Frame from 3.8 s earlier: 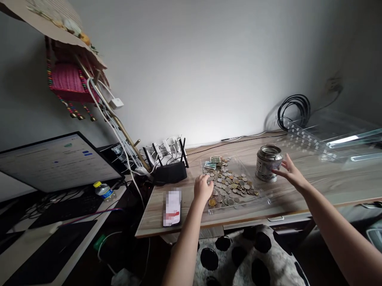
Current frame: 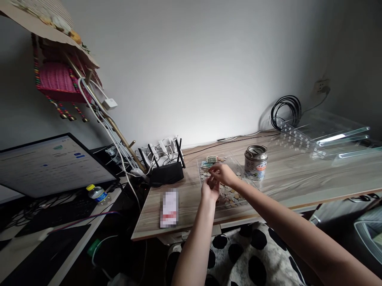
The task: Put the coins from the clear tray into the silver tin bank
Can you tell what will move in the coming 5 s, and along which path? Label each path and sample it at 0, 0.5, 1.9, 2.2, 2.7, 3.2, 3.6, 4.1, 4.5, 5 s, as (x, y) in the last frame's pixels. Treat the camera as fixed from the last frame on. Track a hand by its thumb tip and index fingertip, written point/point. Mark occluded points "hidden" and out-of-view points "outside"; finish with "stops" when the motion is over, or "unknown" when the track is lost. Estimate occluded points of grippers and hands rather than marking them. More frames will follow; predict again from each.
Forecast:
handful of coins: (211, 183) (210, 187) (212, 186) (213, 186) (215, 188) stops
left hand: (210, 177)/(211, 174) (209, 180)/(209, 178) (212, 183)/(211, 179) (213, 180)/(213, 180) (217, 179)/(216, 181) (216, 185)/(216, 181) (217, 181)/(217, 182) (219, 180)/(219, 183) (215, 188)/(213, 181) (217, 183)/(218, 180)
right hand: (212, 173)/(209, 173) (223, 186)/(221, 182) (253, 147)/(253, 146) (258, 150)/(257, 150) (220, 179)/(219, 178) (259, 149)/(259, 149) (255, 149)/(254, 149) (222, 181)/(220, 182) (258, 148)/(256, 148) (251, 149)/(250, 149)

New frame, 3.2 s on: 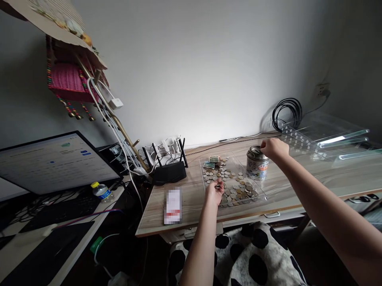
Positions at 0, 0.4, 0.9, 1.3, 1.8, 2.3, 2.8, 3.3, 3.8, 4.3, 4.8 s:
left hand: (219, 183)/(219, 180) (221, 180)/(220, 180) (222, 178)/(223, 181) (219, 186)/(216, 179) (220, 181)/(221, 179) (225, 178)/(228, 185) (221, 184)/(221, 178) (224, 178)/(225, 182) (223, 183)/(224, 179) (219, 179)/(220, 177) (215, 177)/(220, 176)
right hand: (262, 149)/(262, 149) (257, 149)/(257, 148) (225, 179)/(224, 180) (261, 148)/(259, 148) (254, 148)/(253, 148) (223, 177)/(225, 182) (258, 149)/(259, 151) (243, 161)/(240, 160) (245, 158)/(244, 158) (260, 149)/(258, 149) (242, 159)/(240, 158)

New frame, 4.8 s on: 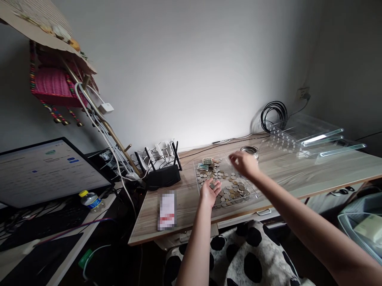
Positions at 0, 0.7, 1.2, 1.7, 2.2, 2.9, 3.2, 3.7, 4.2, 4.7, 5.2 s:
handful of coins: hidden hidden hidden (220, 190) (218, 192) (216, 193) (212, 184) (210, 184) (210, 187) (211, 189) (217, 190)
left hand: (208, 178)/(213, 178) (210, 177)/(218, 177) (215, 177)/(217, 174) (223, 186)/(218, 177) (223, 192)/(218, 190) (219, 193)/(216, 193) (211, 173)/(212, 179) (208, 179)/(210, 176) (210, 181)/(212, 180) (212, 181)/(215, 182) (218, 180)/(221, 182)
right hand: (232, 159)/(230, 159) (238, 157)/(238, 156) (247, 148)/(247, 146) (220, 174)/(220, 173) (220, 193)/(220, 189) (217, 190)/(221, 194) (218, 178)/(217, 180) (214, 186)/(213, 178) (223, 166)/(222, 166) (249, 151)/(248, 150) (219, 181)/(217, 180)

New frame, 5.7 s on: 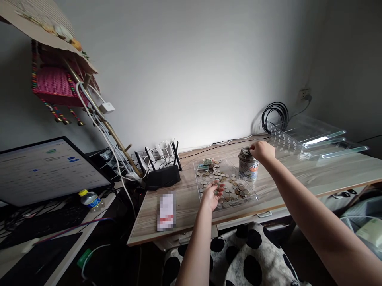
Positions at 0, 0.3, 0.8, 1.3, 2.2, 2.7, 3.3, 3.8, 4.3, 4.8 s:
left hand: (218, 185)/(219, 182) (219, 183)/(218, 184) (221, 184)/(221, 183) (217, 186)/(216, 182) (217, 188)/(219, 182) (217, 182)/(217, 184) (217, 188)/(217, 181) (216, 183)/(216, 183) (209, 180)/(216, 181) (208, 181)/(213, 180)
right hand: (253, 150)/(251, 150) (247, 151)/(244, 150) (224, 181)/(223, 181) (254, 151)/(252, 151) (246, 155)/(243, 154) (244, 152)/(241, 149) (240, 157)/(237, 157) (250, 151)/(248, 150) (219, 185)/(217, 184) (252, 150)/(250, 151)

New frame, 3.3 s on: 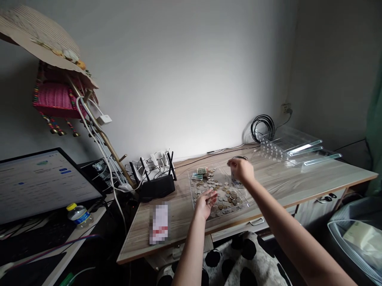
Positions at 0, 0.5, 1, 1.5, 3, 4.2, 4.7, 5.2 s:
left hand: (210, 196)/(210, 190) (209, 192)/(209, 191) (202, 189)/(209, 189) (202, 190)/(207, 189) (200, 191)/(204, 188) (213, 194)/(214, 191) (208, 199)/(203, 197) (206, 182)/(210, 181)
right hand: (230, 166)/(228, 166) (240, 160)/(237, 159) (212, 193)/(210, 192) (241, 159)/(240, 159) (232, 163)/(232, 159) (200, 213)/(199, 213) (203, 209)/(209, 213) (206, 186)/(206, 189)

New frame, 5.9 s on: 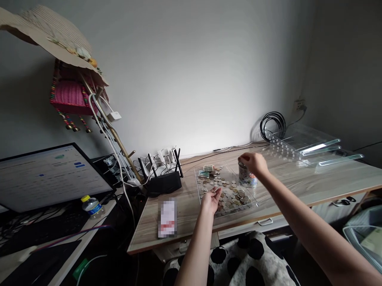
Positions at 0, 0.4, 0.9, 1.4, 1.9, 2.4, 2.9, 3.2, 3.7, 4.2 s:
left hand: (216, 192)/(214, 187) (219, 188)/(220, 191) (219, 189)/(220, 191) (219, 190)/(217, 186) (212, 188)/(216, 187) (212, 189)/(213, 188) (210, 189)/(212, 187) stops
right hand: (238, 161)/(239, 162) (247, 156)/(248, 158) (221, 188)/(220, 190) (248, 157)/(247, 158) (229, 173)/(227, 173) (242, 161)/(242, 160) (245, 158)/(247, 158) (225, 178)/(226, 177) (239, 166)/(237, 164) (246, 156)/(251, 152)

